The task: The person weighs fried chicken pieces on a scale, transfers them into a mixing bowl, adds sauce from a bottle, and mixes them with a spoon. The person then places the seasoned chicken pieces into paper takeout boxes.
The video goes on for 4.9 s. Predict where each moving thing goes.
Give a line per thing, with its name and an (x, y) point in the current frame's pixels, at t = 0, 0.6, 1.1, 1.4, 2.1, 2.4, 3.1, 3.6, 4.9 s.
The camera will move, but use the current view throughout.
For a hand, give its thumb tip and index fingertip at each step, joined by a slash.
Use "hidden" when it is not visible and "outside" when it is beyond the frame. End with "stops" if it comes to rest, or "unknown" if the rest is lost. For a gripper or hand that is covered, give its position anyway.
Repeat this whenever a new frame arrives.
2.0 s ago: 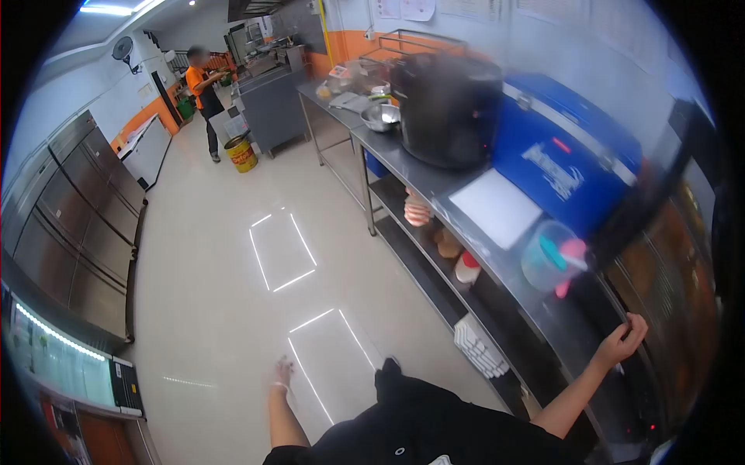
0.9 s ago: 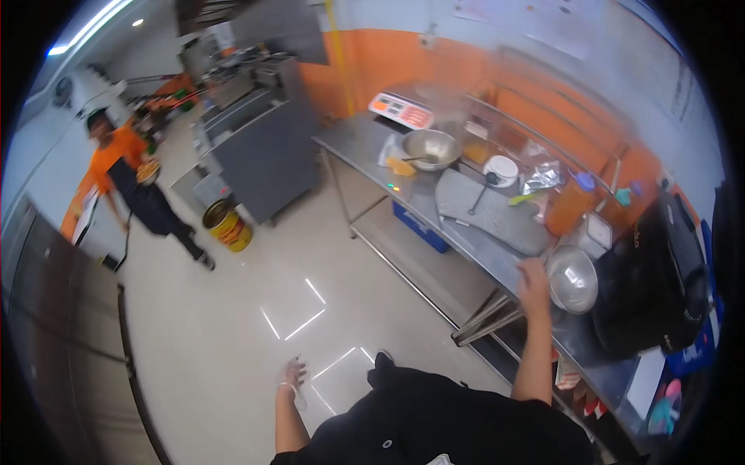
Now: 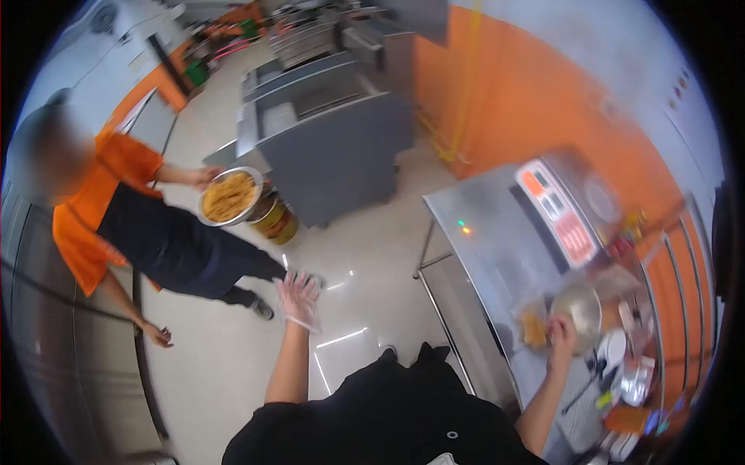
steel bowl of fried chicken: (229, 196) (229, 196) (492, 200) (504, 217) stops
fried chicken piece: hidden hidden hidden hidden (509, 190) (562, 169) (609, 196) (609, 196) hidden
left hand: (277, 279)/(292, 271) (386, 195)/(383, 193) (468, 201)/(464, 199) (479, 230)/(462, 236) (504, 196)/(520, 194) (562, 178)/(567, 174) (614, 168)/(609, 166) (512, 206)/(525, 196) (534, 225)/(555, 205)
right hand: (554, 321)/(552, 320) (590, 296)/(587, 295) (590, 331)/(587, 330) (603, 335)/(600, 331) (594, 356)/(593, 349) (593, 355)/(592, 350) (590, 381)/(590, 375) (563, 383)/(563, 381) (562, 381)/(562, 378)

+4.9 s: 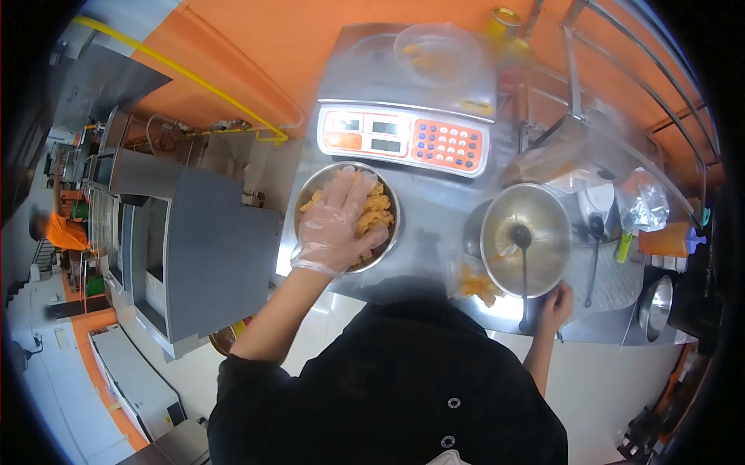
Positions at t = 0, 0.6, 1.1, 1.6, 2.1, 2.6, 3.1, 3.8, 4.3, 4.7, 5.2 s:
fried chicken piece: hidden hidden hidden hidden (339, 206) (321, 157) (429, 45) hidden hidden hidden hidden
left hand: (371, 226)/(371, 181) (344, 155)/(339, 132) (364, 121)/(362, 101) (370, 227)/(367, 190) (340, 222)/(349, 188) (335, 170)/(329, 141) (438, 38)/(437, 14) (375, 225)/(356, 164) (356, 149)/(347, 97) (369, 59)/(355, 41) (347, 209)/(345, 184)

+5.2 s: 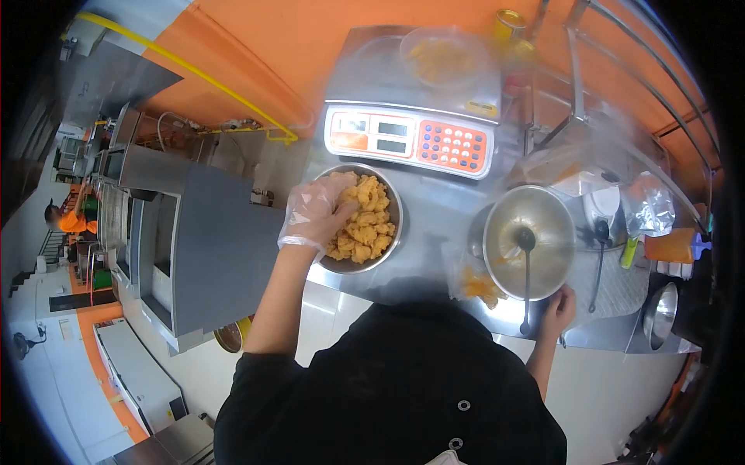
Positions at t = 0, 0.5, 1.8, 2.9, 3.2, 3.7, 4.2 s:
left hand: (351, 207)/(349, 183) (382, 191)/(373, 168) (423, 47)/(402, 30) (450, 199)/(444, 188) (461, 61)/(444, 54) (358, 226)/(346, 179) (340, 212)/(330, 196)

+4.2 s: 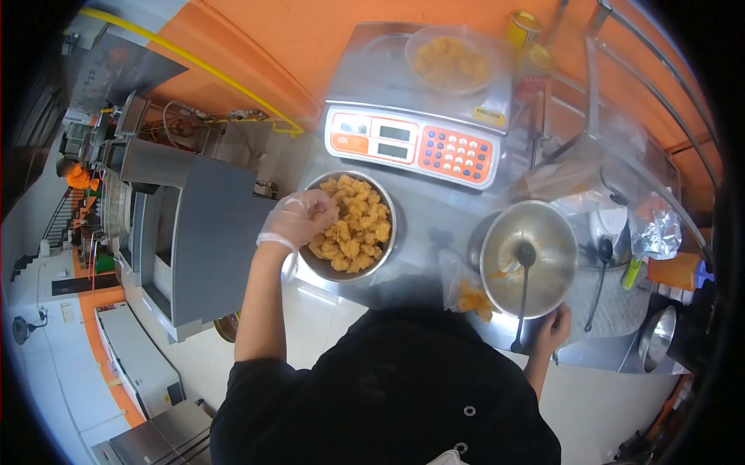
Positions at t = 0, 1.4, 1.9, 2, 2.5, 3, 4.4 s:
black long-handled spoon: (523, 291) (523, 291) (523, 291) (523, 291) (523, 291) (523, 291) (534, 308)
clear round plastic container: (452, 60) (452, 60) (452, 60) (452, 60) (452, 60) (452, 60) (539, 264)
fried chicken piece: hidden (331, 194) (338, 173) (365, 133) hidden hidden hidden
left hand: (336, 219)/(327, 201) (335, 207)/(325, 191) (328, 168)/(332, 167) (352, 139)/(349, 130) (281, 109)/(268, 96) (274, 177)/(268, 161) (527, 270)/(544, 227)
right hand: (553, 310)/(554, 305) (553, 310)/(555, 305) (553, 310)/(554, 306) (554, 308)/(556, 303) (555, 311)/(555, 306) (553, 310)/(553, 305) (508, 359)/(534, 337)

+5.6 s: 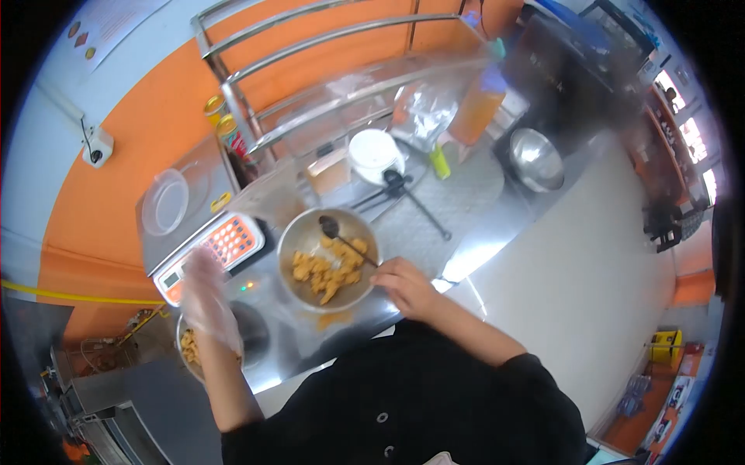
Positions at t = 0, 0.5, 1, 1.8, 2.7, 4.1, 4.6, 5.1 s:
black long-handled spoon: (353, 246) (327, 281) (302, 295) (310, 295) (308, 291) (310, 289) (309, 289) (290, 287)
orange sauce squeeze bottle with purple cap: (478, 107) (478, 107) (494, 103) (344, 226) (319, 225) (313, 220) (317, 225) (349, 214)
left hand: (195, 260)/(203, 252) (338, 277)/(346, 274) (317, 305)/(320, 306) (294, 319)/(303, 330) (292, 313)/(301, 318) (295, 307)/(305, 315) (296, 309)/(304, 317) (277, 331)/(273, 304)
right hand: (383, 291)/(368, 280) (481, 131)/(519, 123) (476, 112)/(513, 97) (375, 203)/(313, 220) (347, 205)/(291, 227) (330, 202)/(288, 225) (337, 201)/(289, 225) (378, 193)/(323, 205)

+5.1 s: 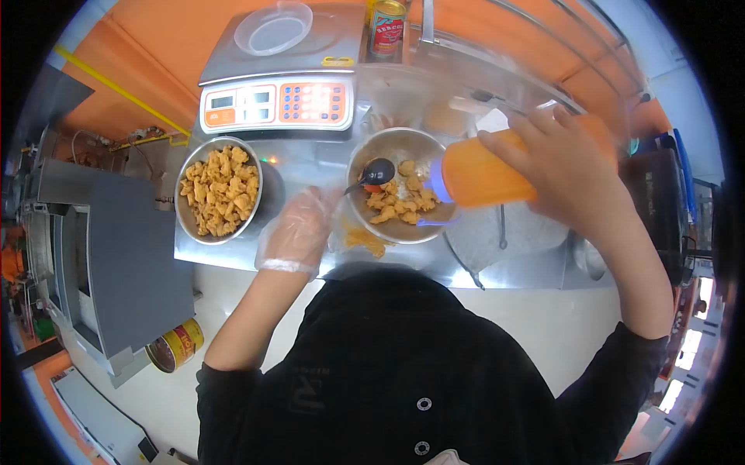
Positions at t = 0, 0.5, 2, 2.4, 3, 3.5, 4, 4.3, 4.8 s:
black long-handled spoon: (356, 185) (394, 199) (394, 201) (394, 205) (393, 209) (388, 200) (368, 186) (401, 188) (489, 197)
orange sauce squeeze bottle with purple cap: (506, 166) (515, 150) (506, 149) (503, 159) (545, 191) (624, 205) (592, 177) (605, 175) (605, 175)
left hand: (318, 219)/(335, 189) (376, 216)/(373, 209) (376, 217)/(375, 209) (376, 220)/(375, 212) (371, 223)/(378, 207) (356, 224)/(373, 200) (357, 206)/(359, 189) (406, 197)/(403, 190) (407, 209)/(402, 160)
right hand: (536, 171)/(496, 139) (529, 148)/(495, 126) (528, 150)/(482, 128) (521, 152)/(479, 136) (545, 220)/(549, 163) (609, 196)/(633, 215) (575, 174)/(600, 182) (468, 239)/(461, 222) (498, 216)/(493, 204)

